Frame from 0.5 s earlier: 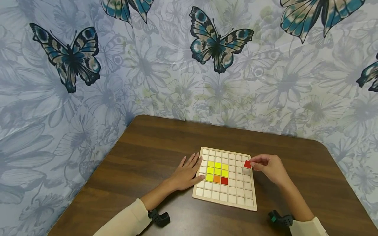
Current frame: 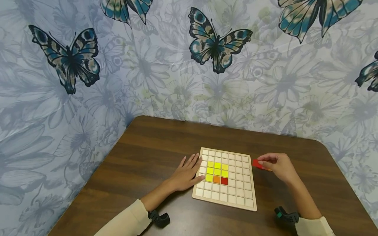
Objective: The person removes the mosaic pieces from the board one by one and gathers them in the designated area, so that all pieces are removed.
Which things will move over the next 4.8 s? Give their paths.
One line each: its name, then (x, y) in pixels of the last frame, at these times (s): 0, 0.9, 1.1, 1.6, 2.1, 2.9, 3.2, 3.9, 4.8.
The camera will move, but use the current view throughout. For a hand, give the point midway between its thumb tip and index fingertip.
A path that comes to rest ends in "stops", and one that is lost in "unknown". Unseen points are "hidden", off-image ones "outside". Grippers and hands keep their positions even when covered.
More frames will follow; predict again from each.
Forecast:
red square tile: (256, 163) (267, 162) (269, 161) (273, 162) (279, 165) (281, 169) stops
right hand: (254, 161) (264, 159) (266, 159) (270, 159) (275, 162) (278, 167) (278, 166) (271, 159) (247, 162)

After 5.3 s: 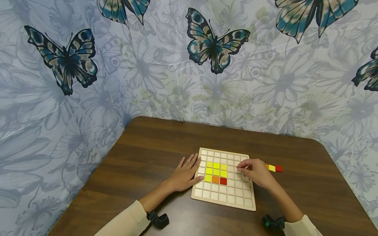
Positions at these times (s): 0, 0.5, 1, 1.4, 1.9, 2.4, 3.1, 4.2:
yellow square tile: (224, 167) (224, 167) (224, 167) (224, 167) (224, 167) (227, 167) (238, 167) (261, 161)
right hand: (232, 169) (225, 168) (222, 168) (222, 167) (221, 165) (223, 164) (234, 164) (257, 158)

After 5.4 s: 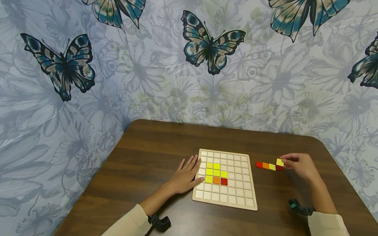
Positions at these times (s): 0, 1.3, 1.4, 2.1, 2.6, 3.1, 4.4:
yellow square tile: (280, 163) (287, 167) stops
right hand: (276, 159) (284, 165) (284, 165) (281, 161) (270, 154) (255, 155) (225, 173)

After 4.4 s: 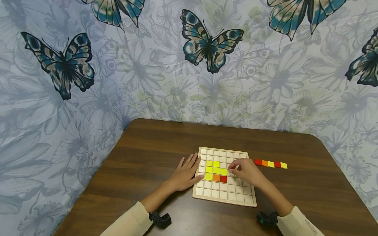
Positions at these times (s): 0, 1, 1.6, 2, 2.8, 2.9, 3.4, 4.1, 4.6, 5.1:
yellow square tile: (223, 172) (224, 172) (224, 172) (234, 171) (253, 168) (255, 168) (259, 169) stops
right hand: (224, 170) (220, 171) (221, 170) (230, 169) (250, 166) (252, 166) (256, 166) (256, 167) (256, 167) (253, 166)

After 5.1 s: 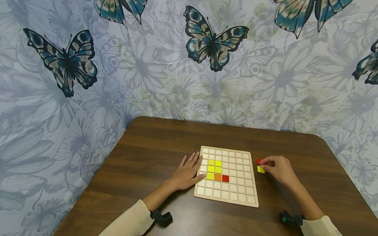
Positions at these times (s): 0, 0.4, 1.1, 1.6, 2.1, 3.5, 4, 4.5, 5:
red square tile: (226, 178) (226, 178) (226, 178) (226, 178) (225, 178) (226, 179) (231, 174) (241, 170) (250, 167)
right hand: (255, 165) (248, 166) (232, 172) (224, 175) (221, 180) (223, 176) (228, 173) (237, 167) (247, 164)

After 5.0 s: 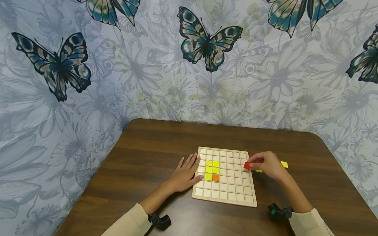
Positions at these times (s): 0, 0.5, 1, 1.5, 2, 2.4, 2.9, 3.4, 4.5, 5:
red square tile: (247, 167) (255, 165) (261, 166) (266, 167) (266, 169) stops
right hand: (244, 164) (251, 163) (258, 163) (262, 165) (263, 167) (263, 167) (263, 167) (255, 161) (226, 164) (216, 165)

